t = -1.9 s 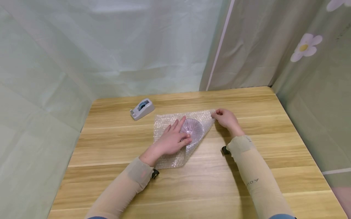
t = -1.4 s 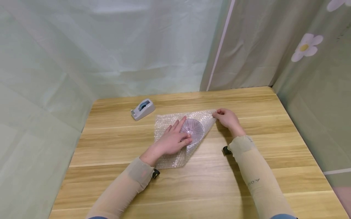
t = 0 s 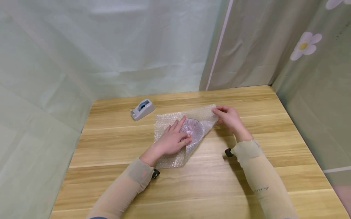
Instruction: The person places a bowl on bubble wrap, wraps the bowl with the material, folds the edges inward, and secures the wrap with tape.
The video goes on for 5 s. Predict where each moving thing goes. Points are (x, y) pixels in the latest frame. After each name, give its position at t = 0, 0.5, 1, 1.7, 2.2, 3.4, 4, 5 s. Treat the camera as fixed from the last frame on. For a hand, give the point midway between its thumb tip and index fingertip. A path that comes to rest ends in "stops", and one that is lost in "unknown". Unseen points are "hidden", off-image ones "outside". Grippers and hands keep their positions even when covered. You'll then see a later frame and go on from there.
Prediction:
clear bubble wrap sheet: (182, 134) (182, 135) (180, 136) (178, 137) (177, 138) (175, 140) stops
right hand: (208, 109) (203, 111) (196, 116) (189, 123) (186, 127) (185, 133) (184, 134) (185, 138)

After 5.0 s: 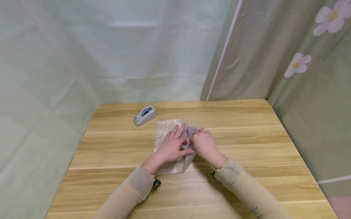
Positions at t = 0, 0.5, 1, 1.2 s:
left hand: (183, 150) (183, 149) (184, 144) (172, 130)
right hand: (186, 144) (190, 150) (191, 147) (190, 147)

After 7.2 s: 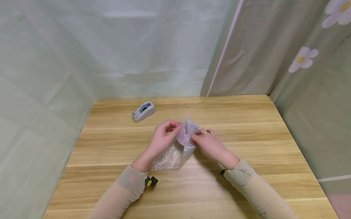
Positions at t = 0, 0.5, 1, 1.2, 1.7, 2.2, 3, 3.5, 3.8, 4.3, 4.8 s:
left hand: (174, 128) (180, 135) (184, 139) (184, 139) (184, 139) (181, 139) (180, 142) (182, 141) (181, 141) (182, 140) (180, 143)

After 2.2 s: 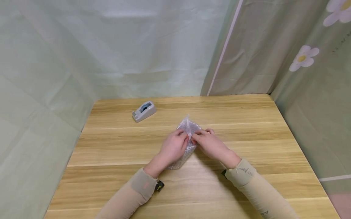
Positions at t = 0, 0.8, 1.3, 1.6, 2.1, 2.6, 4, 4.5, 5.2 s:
left hand: (182, 139) (181, 141) (182, 141) (182, 141) (183, 140) (180, 142) (154, 168) (149, 170) (147, 172)

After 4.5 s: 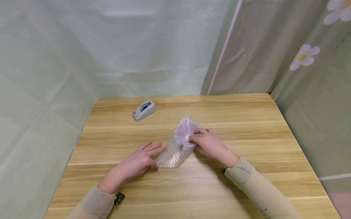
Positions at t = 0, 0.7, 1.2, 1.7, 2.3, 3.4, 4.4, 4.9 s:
clear bubble wrap sheet: (179, 143) (179, 143) (179, 143) (181, 142) (184, 140) (186, 136) stops
left hand: (149, 169) (148, 171) (150, 170) (155, 163) (162, 150) (180, 126) (183, 125) (184, 129)

